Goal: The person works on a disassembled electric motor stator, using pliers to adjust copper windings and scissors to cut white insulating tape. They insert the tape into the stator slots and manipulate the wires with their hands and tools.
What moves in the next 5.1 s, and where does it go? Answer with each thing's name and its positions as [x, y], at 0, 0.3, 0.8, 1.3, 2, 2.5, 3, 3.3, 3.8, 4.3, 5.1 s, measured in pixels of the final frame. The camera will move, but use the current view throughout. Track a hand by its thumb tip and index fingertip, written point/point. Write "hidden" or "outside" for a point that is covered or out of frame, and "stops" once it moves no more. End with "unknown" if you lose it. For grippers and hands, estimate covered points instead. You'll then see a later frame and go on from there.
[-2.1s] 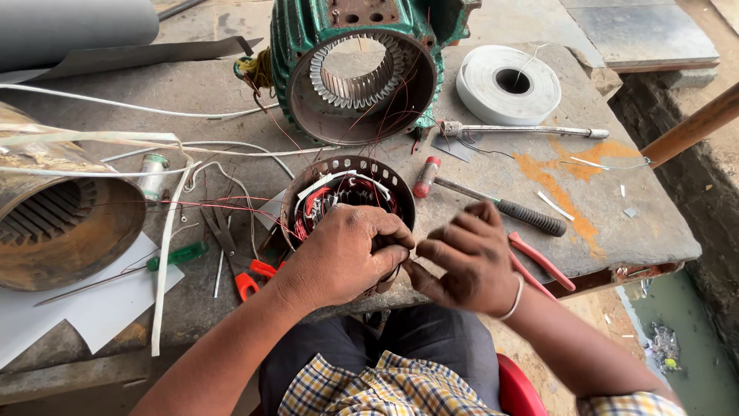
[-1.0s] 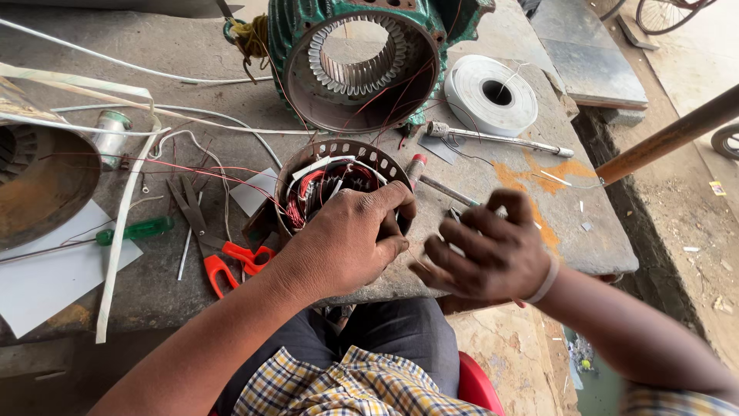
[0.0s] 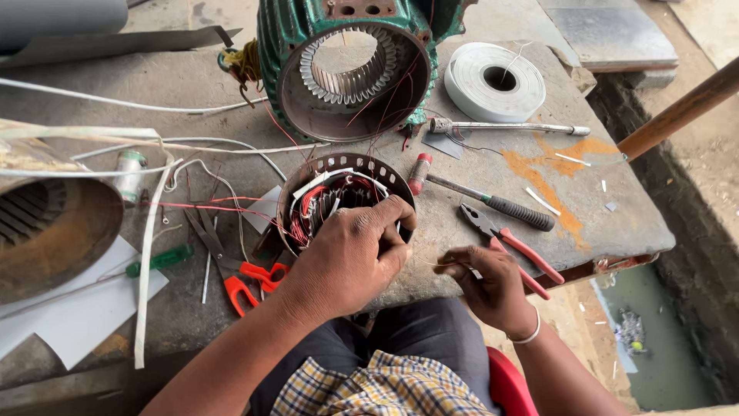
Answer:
thin copper lead wire: [430, 263] [419, 261] [421, 253] [419, 252] [411, 250] [424, 259] [413, 249] [427, 253] [411, 257] [423, 274] [428, 273]
left hand: [404, 251]/[405, 228] [405, 248]/[406, 228] [406, 254]/[410, 223] [403, 252]/[410, 217] [406, 250]/[408, 219] [408, 248]/[410, 216] [406, 249]/[407, 211] stops
right hand: [447, 273]/[441, 263] [432, 289]/[419, 258] [442, 271]/[429, 248] [447, 270]/[428, 245] [420, 280]/[414, 248] [432, 279]/[432, 252] [444, 274]/[434, 261] [453, 264]/[448, 241] [413, 274]/[427, 260] [417, 285]/[440, 275] [442, 280]/[438, 269]

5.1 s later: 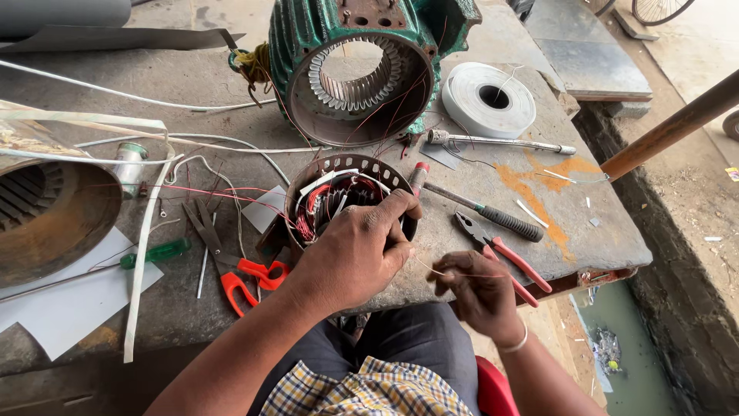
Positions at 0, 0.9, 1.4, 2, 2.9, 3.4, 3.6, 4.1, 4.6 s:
thin copper lead wire: [432, 270] [423, 252] [432, 249] [430, 249] [426, 249] stops
right hand: [443, 279]/[439, 269] [431, 278]/[430, 255] [454, 271]/[449, 247] [488, 164]/[479, 162] [422, 266]/[441, 249] [450, 275]/[433, 252] [442, 285]/[431, 246] [449, 273]/[441, 242] [456, 280]/[437, 249]

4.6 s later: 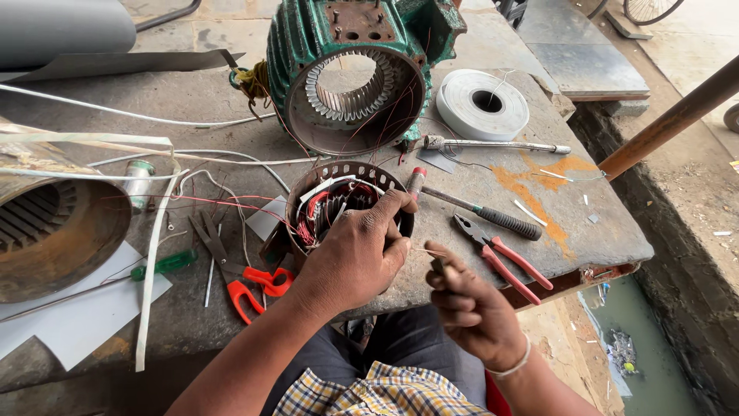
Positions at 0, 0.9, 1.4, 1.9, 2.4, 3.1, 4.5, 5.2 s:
small brown stator with windings: [349, 217] [349, 217] [349, 217] [349, 217] [353, 217] [356, 218] [340, 224] [329, 217]
thin copper lead wire: [421, 250] [435, 264] [427, 274] hidden hidden [410, 227] [376, 209] [377, 187]
left hand: [408, 243]/[413, 203] [413, 246]/[415, 211] [415, 248]/[417, 215] [240, 248]/[237, 241] [265, 231]/[240, 209] [385, 222]/[390, 204] [383, 232]/[377, 212] [381, 215]/[364, 207]
right hand: [454, 276]/[434, 247] [452, 251]/[446, 241] [445, 294]/[456, 286] [448, 222]/[455, 189] [415, 215]/[408, 181] [416, 240]/[414, 229] [386, 227]/[381, 217] [362, 173]/[375, 183]

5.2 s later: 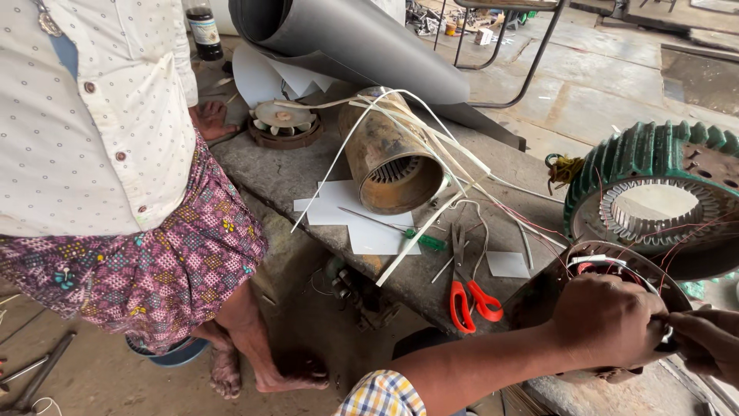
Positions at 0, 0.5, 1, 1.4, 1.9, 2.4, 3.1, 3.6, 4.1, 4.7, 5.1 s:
small brown stator with windings: [600, 306] [602, 303] [608, 296] [620, 300] [626, 302] [626, 302] [628, 298] stops
thin copper lead wire: [670, 318] [670, 316] [682, 325] [693, 334] [682, 343] [681, 343] [681, 341] [684, 342] [688, 340] stops
left hand: [677, 342]/[651, 323] [671, 327]/[656, 322] [659, 335]/[659, 325] [671, 340]/[677, 334] [673, 342]/[677, 333] [672, 344]/[677, 333] [674, 340]/[675, 332] [674, 342]/[676, 334] [676, 342]/[682, 335] [681, 345]/[678, 338] [682, 341]/[683, 335]
right hand: [649, 297]/[651, 316] [663, 326]/[646, 298] [673, 321]/[673, 331] [730, 370]/[701, 342] [699, 365]/[698, 353] [692, 358]/[702, 357] [698, 370]/[698, 361] [696, 355]/[703, 351] [715, 365]/[702, 345] [704, 358]/[699, 340] [709, 358]/[705, 340]

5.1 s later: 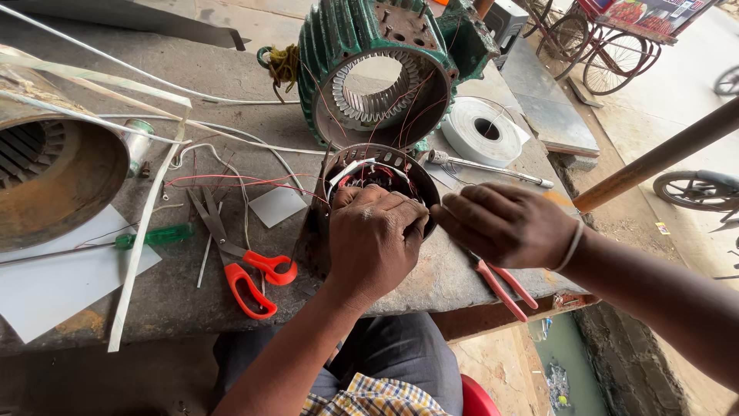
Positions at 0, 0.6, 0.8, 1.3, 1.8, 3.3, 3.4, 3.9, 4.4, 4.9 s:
red-handled pliers: [491, 272] [491, 272] [491, 272] [491, 272] [491, 272] [486, 271] [492, 267] [505, 261] [498, 250] [506, 271]
small brown stator with windings: [372, 202] [376, 203] [378, 204] [380, 206] [384, 202] [394, 205] [397, 206] [392, 206] stops
thin copper lead wire: [430, 210] [434, 213] [435, 215] [434, 215] [436, 216] [449, 227] [449, 224] [447, 232] [435, 231] [447, 230]
left hand: [426, 219]/[425, 212] [429, 217]/[426, 211] [429, 216]/[426, 213] [428, 218]/[426, 214] [430, 218]/[428, 214] [429, 227]/[431, 219] [435, 227]/[437, 219] [434, 230]/[437, 226] [436, 233]/[434, 227] [429, 235]/[438, 224]
right hand: [446, 222]/[440, 209] [444, 221]/[439, 211] [446, 216]/[447, 217] [445, 220]/[451, 219] [449, 218]/[448, 221] [497, 313]/[506, 272] [502, 301]/[506, 274] [519, 288]/[516, 238] [521, 270]/[519, 237] [531, 309]/[508, 267]

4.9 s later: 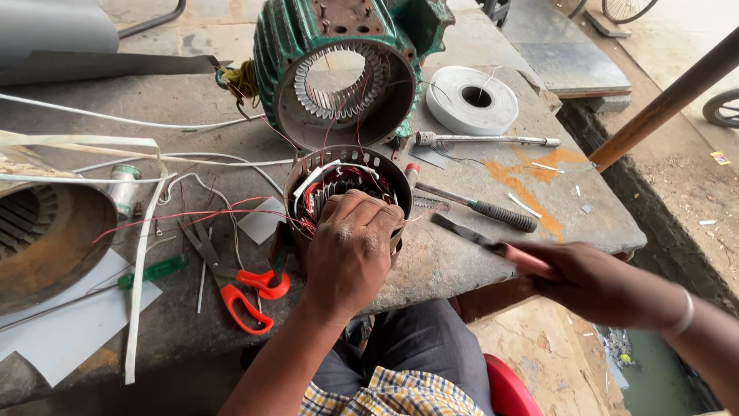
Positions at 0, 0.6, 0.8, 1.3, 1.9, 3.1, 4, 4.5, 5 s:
red-handled pliers: [499, 247] [484, 222] [482, 236] [507, 222] [496, 212] [434, 284] [411, 258] [417, 250] [465, 274]
small brown stator with windings: [348, 208] [347, 206] [347, 206] [346, 203] [348, 204] [368, 210] stops
left hand: [393, 228]/[400, 215] [392, 223]/[399, 210] [394, 225]/[402, 213] [391, 220]/[397, 206] [394, 215]/[399, 206] [400, 185]/[398, 190] [394, 197]/[384, 195] [404, 198]/[403, 195] [171, 248]/[175, 249]
right hand: [526, 285]/[498, 242] [533, 234]/[506, 197] [512, 254]/[489, 220] [541, 223]/[528, 199] [542, 204]/[517, 193] [480, 319]/[423, 295] [444, 282]/[392, 267] [444, 276]/[410, 282] [489, 314]/[445, 299]

